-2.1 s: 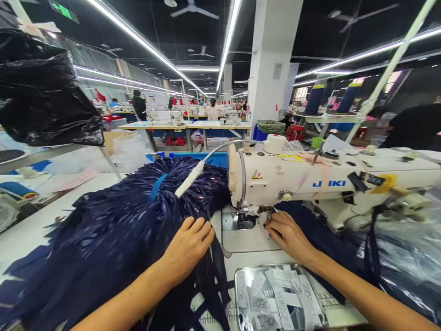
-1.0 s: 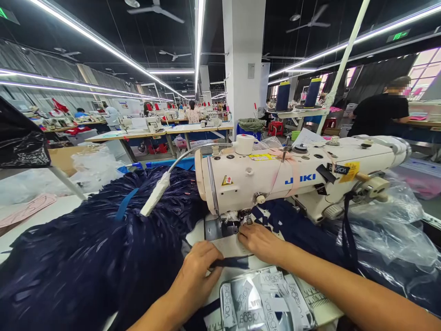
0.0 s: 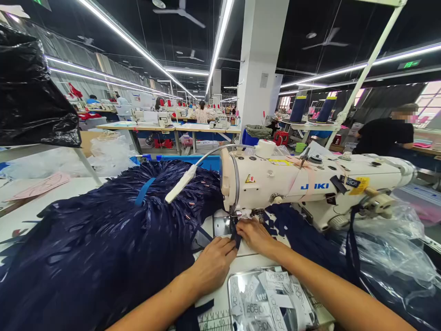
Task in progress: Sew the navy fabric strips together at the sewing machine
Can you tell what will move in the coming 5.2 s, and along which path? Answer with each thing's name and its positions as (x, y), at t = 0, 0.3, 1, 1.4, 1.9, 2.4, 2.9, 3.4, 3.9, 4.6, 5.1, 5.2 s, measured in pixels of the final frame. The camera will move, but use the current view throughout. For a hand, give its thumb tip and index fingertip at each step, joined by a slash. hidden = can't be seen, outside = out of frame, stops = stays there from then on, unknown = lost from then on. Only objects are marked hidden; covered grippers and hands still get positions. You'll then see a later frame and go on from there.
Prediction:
navy fabric strip: (236, 239) (236, 234) (235, 232) (235, 226) (235, 225) (234, 226) (234, 224) (233, 224) (233, 223) (229, 222) stops
left hand: (226, 262)/(239, 253) (227, 257)/(236, 255) (232, 251)/(239, 248) (233, 244)/(238, 243) (236, 238)/(239, 235) (227, 239)/(234, 239) (222, 237)/(235, 234) (223, 239)/(235, 234) (220, 236)/(233, 231) (220, 228)/(224, 226) (220, 224)/(228, 218) (220, 224)/(228, 218)
right hand: (242, 231)/(240, 236) (241, 232)/(239, 237) (245, 236)/(236, 233) (249, 233)/(236, 229) (250, 230)/(236, 225) (242, 233)/(236, 229) (243, 234)/(234, 232) (242, 235)/(235, 234) (241, 236)/(234, 231) (237, 219)/(233, 220) (239, 225)/(239, 226) (239, 225)/(238, 225)

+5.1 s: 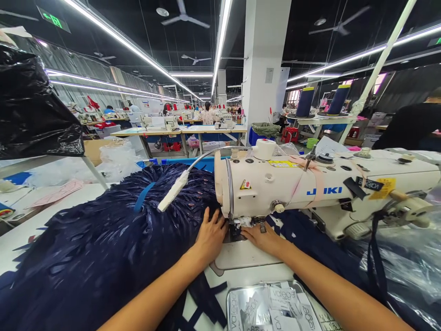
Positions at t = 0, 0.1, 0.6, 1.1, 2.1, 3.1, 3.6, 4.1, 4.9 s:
navy fabric strip: hidden hidden hidden hidden (200, 253) (238, 244) stops
left hand: (220, 231)/(229, 224) (220, 231)/(229, 224) (223, 229)/(230, 225) (223, 228)/(230, 225) (199, 285)/(194, 294) (231, 258)/(241, 261) (230, 274)/(240, 269) (230, 270)/(238, 268) (228, 270)/(238, 267)
right hand: (241, 232)/(242, 232) (241, 232)/(241, 231) (241, 233)/(241, 229) (241, 230)/(239, 230) (281, 239)/(280, 243) (256, 244)/(255, 247) (247, 240)/(244, 245) (243, 240)/(243, 245) (247, 249)/(237, 247)

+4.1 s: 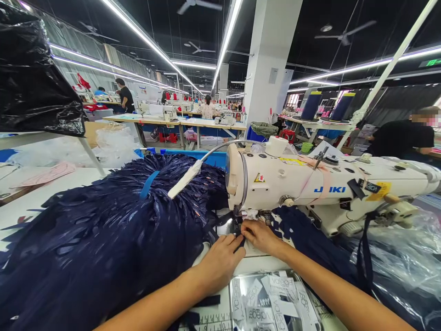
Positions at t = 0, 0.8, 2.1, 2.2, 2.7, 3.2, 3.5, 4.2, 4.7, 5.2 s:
navy fabric strip: (239, 237) (239, 234) (235, 222) stops
left hand: (231, 259)/(238, 258) (229, 259)/(239, 257) (237, 239)/(243, 235) (236, 241)/(244, 236) (227, 235)/(237, 233) (224, 241)/(238, 235) (220, 240)/(236, 235) (218, 236)/(236, 233) (223, 225)/(235, 225) (221, 226)/(228, 217)
right hand: (244, 232)/(243, 237) (248, 240)/(238, 238) (253, 230)/(239, 222) (252, 230)/(239, 222) (245, 234)/(237, 231) (246, 235)/(238, 234) (245, 237)/(238, 234) (243, 237)/(237, 231) (240, 214)/(237, 214) (244, 223)/(239, 224)

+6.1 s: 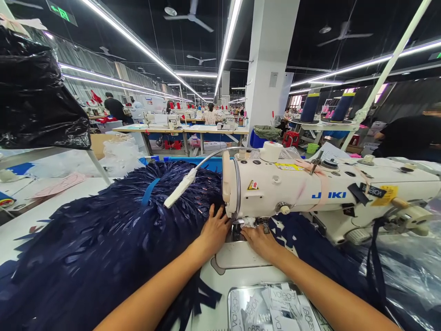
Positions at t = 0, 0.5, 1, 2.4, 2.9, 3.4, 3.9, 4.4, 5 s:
tied bundle of navy fabric strips: (123, 239) (123, 239) (123, 239) (97, 258) (124, 230) (129, 238) stops
navy fabric strip: hidden hidden hidden hidden (229, 275) (238, 301) (251, 241) (240, 245) (241, 247)
left hand: (224, 228)/(232, 225) (224, 226)/(232, 224) (224, 228)/(232, 224) outside (208, 262)/(218, 265) (215, 286)/(222, 300) (242, 249)/(247, 258) (228, 272)/(246, 264) (229, 270)/(239, 268)

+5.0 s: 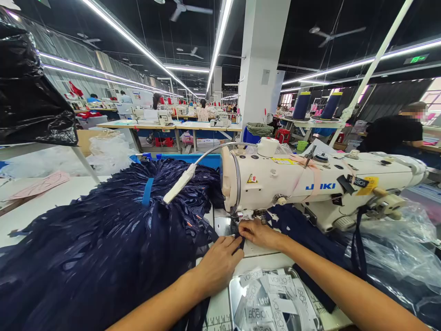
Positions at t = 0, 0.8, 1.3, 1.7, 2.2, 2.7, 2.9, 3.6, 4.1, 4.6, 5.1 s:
navy fabric strip: (239, 239) (236, 230) (235, 226) stops
left hand: (229, 261)/(238, 259) (233, 253)/(242, 247) (233, 247)/(240, 244) (235, 241)/(240, 236) (224, 240)/(237, 240) (223, 239)/(236, 236) (222, 243)/(236, 237) (218, 240)/(235, 234) (215, 232)/(233, 229) (219, 228)/(224, 225) (218, 226)/(227, 221)
right hand: (244, 233)/(245, 239) (247, 233)/(236, 232) (248, 233)/(236, 229) (249, 230)/(236, 224) (244, 232)/(238, 230) (244, 235)/(236, 236) (244, 237)/(235, 236) (242, 237)/(237, 236) (242, 234)/(236, 228) (241, 220)/(239, 224) (240, 226)/(237, 224)

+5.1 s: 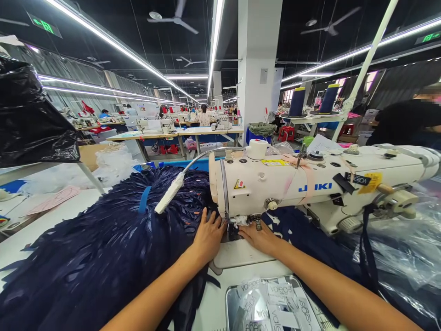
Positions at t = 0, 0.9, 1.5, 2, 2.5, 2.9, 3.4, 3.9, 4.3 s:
navy fabric strip: hidden hidden (205, 259) (237, 279) (234, 239) (234, 243) (236, 242) (235, 238) (233, 238)
left hand: (217, 233)/(226, 227) (221, 227)/(228, 225) (197, 247)/(200, 247) (221, 275)/(220, 284) (226, 248)/(234, 254) (225, 268)/(241, 261) (229, 266)/(235, 266) (228, 266)/(236, 264) (228, 263)/(238, 258)
right hand: (239, 232)/(237, 229) (240, 231)/(239, 233) (246, 240)/(245, 247) (272, 226)/(272, 231) (254, 243)/(251, 251) (248, 241)/(247, 244) (242, 237)/(241, 242) (241, 238)/(239, 243) (244, 246)/(235, 245)

